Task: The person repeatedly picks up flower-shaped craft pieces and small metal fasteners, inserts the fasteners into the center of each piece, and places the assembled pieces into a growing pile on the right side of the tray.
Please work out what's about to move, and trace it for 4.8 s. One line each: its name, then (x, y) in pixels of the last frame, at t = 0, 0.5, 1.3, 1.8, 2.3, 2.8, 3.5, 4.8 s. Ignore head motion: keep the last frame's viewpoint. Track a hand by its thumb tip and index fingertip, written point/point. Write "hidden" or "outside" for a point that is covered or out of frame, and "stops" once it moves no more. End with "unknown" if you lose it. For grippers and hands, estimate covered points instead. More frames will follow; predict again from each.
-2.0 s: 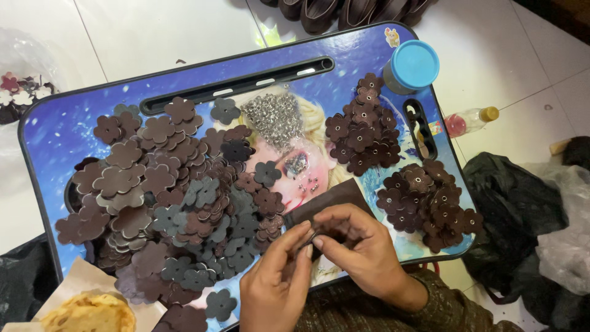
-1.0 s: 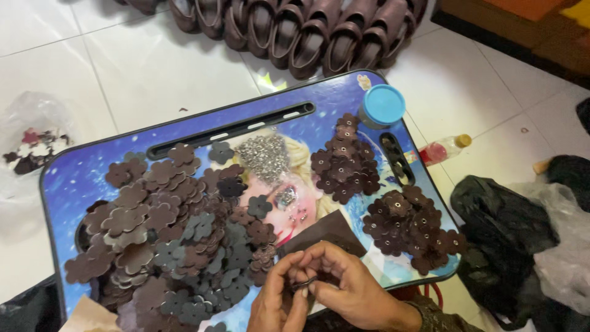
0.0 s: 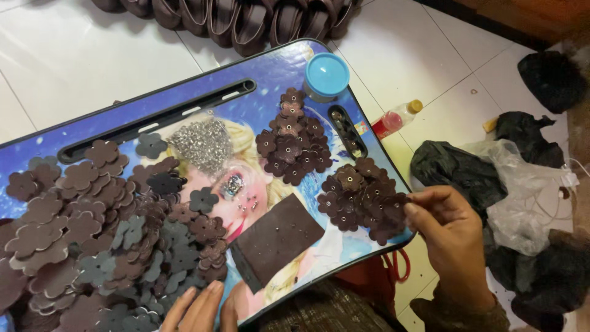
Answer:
brown leather flower: hidden hidden hidden hidden hidden (218, 230) (218, 230) (267, 261)
left hand: (226, 302)/(216, 285) (237, 284)/(237, 279) (253, 282)/(251, 282) (264, 274)/(262, 274) (258, 270)/(250, 273) (241, 271)/(231, 270) (236, 256)/(222, 250) (263, 262)/(247, 236)
right hand: (407, 208)/(410, 198) (361, 198)/(363, 182) (361, 209)/(368, 198) (363, 205)/(368, 196) (344, 212)/(344, 203) (273, 203)/(276, 198) (279, 208)/(280, 202) (287, 261)/(284, 255)

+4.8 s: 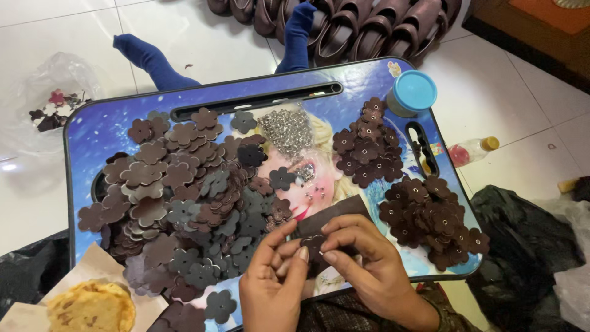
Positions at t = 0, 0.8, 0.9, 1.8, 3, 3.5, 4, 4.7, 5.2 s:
brown leather flower: (313, 249) (321, 251) (321, 252) (324, 257) (317, 262) (321, 258) (355, 167) hidden hidden
brown leather flower: (279, 208) (279, 208) (279, 208) (279, 208) (279, 208) (279, 208) (279, 208) (286, 208) (311, 237)
left hand: (303, 254)/(292, 227) (312, 265)/(304, 238) (313, 266)/(304, 237) (320, 266)/(304, 234) (312, 273)/(301, 248) (314, 270)/(286, 238) (279, 233)/(278, 217) (284, 217)/(276, 208) (294, 249)/(279, 223)
right hand: (329, 256)/(328, 250) (332, 258)/(337, 241) (333, 261)/(335, 243) (334, 264)/(332, 240) (323, 268)/(322, 236) (334, 268)/(340, 221) (363, 185)/(369, 165) (322, 251)/(324, 240) (336, 260)/(330, 253)

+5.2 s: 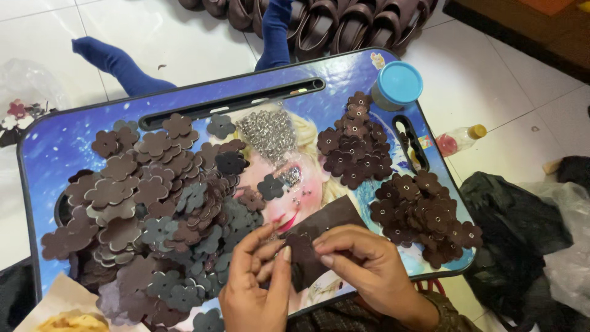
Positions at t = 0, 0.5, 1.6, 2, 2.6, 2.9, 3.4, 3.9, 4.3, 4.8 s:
brown leather flower: (300, 245) (308, 250) (317, 258) (310, 264) (309, 270) (354, 179) hidden hidden hidden hidden
brown leather flower: (250, 200) (250, 200) (250, 200) (250, 200) (250, 200) (250, 200) (252, 196) (283, 239) (296, 247) (297, 250)
left hand: (285, 252)/(267, 226) (302, 268)/(281, 231) (310, 273)/(295, 242) (312, 273)/(289, 239) (311, 275)/(288, 246) (278, 239)/(271, 226) (263, 206)/(249, 188) (282, 249)/(268, 221) (291, 259)/(279, 232) (295, 261)/(282, 233)
right hand: (329, 260)/(323, 253) (328, 262)/(323, 253) (323, 266)/(320, 246) (323, 270)/(317, 242) (323, 270)/(315, 247) (357, 197)/(360, 168) (318, 196)/(320, 188) (315, 201)/(312, 191) (316, 246)/(315, 233) (313, 258)/(308, 245)

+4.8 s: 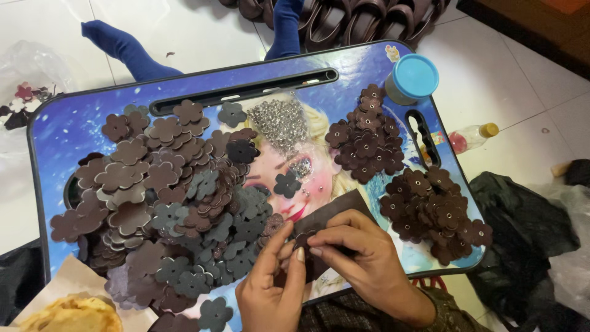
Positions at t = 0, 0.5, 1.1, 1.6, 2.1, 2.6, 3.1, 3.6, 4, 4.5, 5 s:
brown leather flower: (305, 242) (308, 245) (313, 249) (310, 263) (367, 169) hidden hidden hidden hidden hidden hidden
brown leather flower: (274, 224) (274, 224) (274, 224) (274, 224) (274, 224) (279, 223) (289, 226) (279, 231) (284, 235) (315, 251) (318, 255)
small silver rivet: hidden hidden hidden hidden hidden hidden hidden hidden hidden (337, 258) (323, 260)
left hand: (300, 254)/(287, 226) (303, 259)/(296, 230) (309, 259)/(285, 223) (309, 271)/(295, 240) (265, 252)/(259, 239) (290, 234)/(279, 217) (299, 238)/(295, 228) (286, 248)/(278, 235) (286, 256)/(278, 244) (312, 267)/(272, 227) (316, 271)/(272, 226)
right hand: (318, 251)/(314, 238) (321, 255)/(321, 244) (325, 255)/(319, 233) (318, 265)/(313, 240) (382, 178)/(387, 155) (322, 203)/(324, 195) (334, 199)/(336, 194) (333, 229)/(334, 220) (337, 228)/(338, 220) (346, 262)/(343, 254) (331, 263)/(330, 255)

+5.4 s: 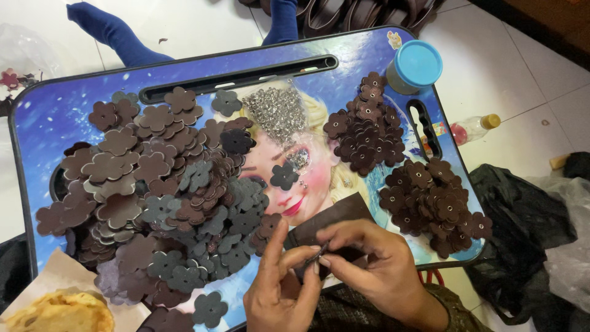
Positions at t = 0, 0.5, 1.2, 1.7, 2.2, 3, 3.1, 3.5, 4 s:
brown leather flower: (313, 257) (319, 252) (313, 264) (370, 144) hidden hidden hidden hidden hidden
brown leather flower: (269, 226) (269, 226) (269, 226) (269, 226) (270, 230) (311, 243) stops
left hand: (313, 270)/(278, 222) (312, 266)/(271, 219) (310, 270)/(291, 229) (271, 236)/(261, 218) (279, 239)/(274, 227) (297, 257)/(293, 227) (299, 257)/(295, 228) (302, 257)/(302, 232) (307, 257)/(306, 233)
right hand: (329, 260)/(335, 244) (334, 255)/(329, 229) (321, 265)/(316, 236) (376, 165)/(388, 135) (309, 195)/(315, 189) (340, 250)/(335, 239) (337, 249)/(332, 239) (328, 251)/(321, 238) (326, 257)/(321, 242)

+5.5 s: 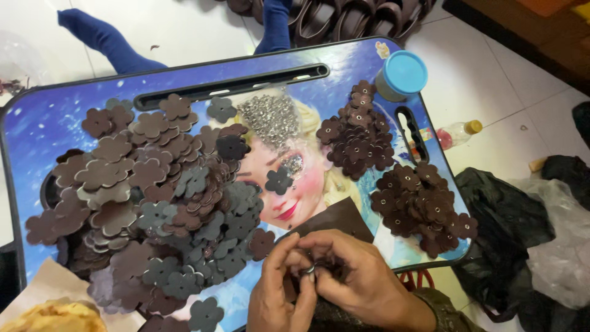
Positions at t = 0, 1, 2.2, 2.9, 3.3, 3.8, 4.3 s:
brown leather flower: (262, 243) (265, 242) (239, 239) (291, 255) (294, 258) (302, 262) (300, 260)
left hand: (308, 274)/(294, 237) (265, 252)/(251, 237) (249, 252)/(243, 245) (280, 262)/(272, 241) (283, 265)/(270, 233) (295, 273)/(286, 243) (292, 268)/(267, 229)
right hand: (318, 274)/(305, 241) (304, 202)/(304, 192) (306, 269)/(304, 260) (307, 270)/(304, 264) (309, 265)/(304, 259) (313, 267)/(316, 248) (319, 263)/(312, 238)

